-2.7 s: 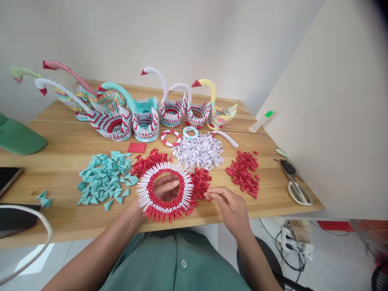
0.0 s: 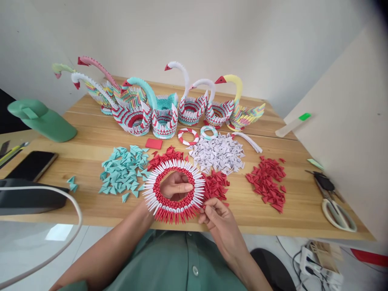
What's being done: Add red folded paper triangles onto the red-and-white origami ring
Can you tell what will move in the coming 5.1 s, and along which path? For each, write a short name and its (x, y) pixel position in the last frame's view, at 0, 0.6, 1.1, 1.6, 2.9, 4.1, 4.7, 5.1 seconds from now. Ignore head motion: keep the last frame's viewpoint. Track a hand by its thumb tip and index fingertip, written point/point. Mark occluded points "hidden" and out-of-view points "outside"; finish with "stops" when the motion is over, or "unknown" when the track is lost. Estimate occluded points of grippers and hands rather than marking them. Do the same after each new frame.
red-and-white origami ring: hidden (175, 193) (178, 196) (181, 198) (176, 191) (175, 193) (178, 196) (178, 197)
red folded paper triangle: (203, 208) (201, 206) (203, 205) (206, 203) (208, 195) hidden hidden hidden
red folded paper triangle: hidden hidden hidden hidden hidden (229, 184) (220, 200) (216, 202)
right hand: (206, 206)/(206, 206) (203, 203)/(204, 204) (203, 203)/(199, 209) (208, 202)/(200, 205) (217, 196)/(213, 197) (233, 185)/(227, 182) (222, 199)/(221, 202) (220, 199)/(215, 201)

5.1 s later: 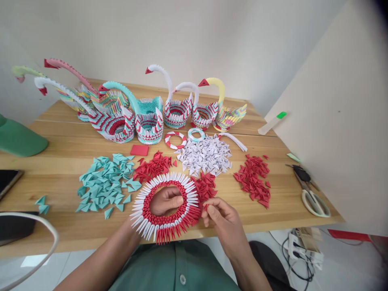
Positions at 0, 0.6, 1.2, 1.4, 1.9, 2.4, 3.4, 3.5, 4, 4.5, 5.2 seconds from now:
red folded paper triangle: (205, 208) (202, 214) (201, 211) (201, 212) (199, 211) (200, 205) (197, 200) (199, 200) (195, 209) hidden hidden
left hand: (185, 199)/(185, 206) (185, 205)/(183, 211) (186, 206)/(185, 212) (186, 206)/(188, 211) (187, 203)/(181, 208) (189, 210)/(190, 207) (186, 200)/(182, 201) (184, 199)/(181, 201) (187, 206)/(183, 208) (185, 200)/(178, 204) (186, 198)/(179, 203)
right hand: (208, 204)/(204, 206) (206, 213)/(205, 211) (203, 212)/(204, 213) (201, 212)/(203, 213) (199, 211)/(201, 213) (206, 204)/(203, 202) (205, 200)/(197, 203) (209, 202)/(203, 200) (203, 211)/(195, 210) (228, 211)/(222, 204) (219, 196)/(214, 194)

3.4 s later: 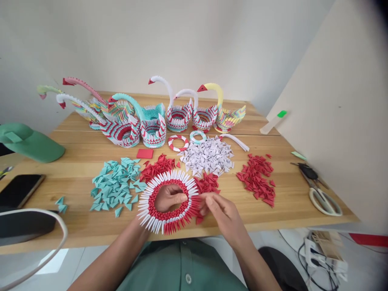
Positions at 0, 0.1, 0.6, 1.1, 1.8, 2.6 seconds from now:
red folded paper triangle: (199, 197) (201, 197) (197, 206) hidden hidden hidden
right hand: (206, 197)/(199, 201) (210, 199)/(205, 197) (205, 207)/(197, 207) (230, 208)/(223, 202) (222, 195)/(217, 193) (222, 200)/(219, 203)

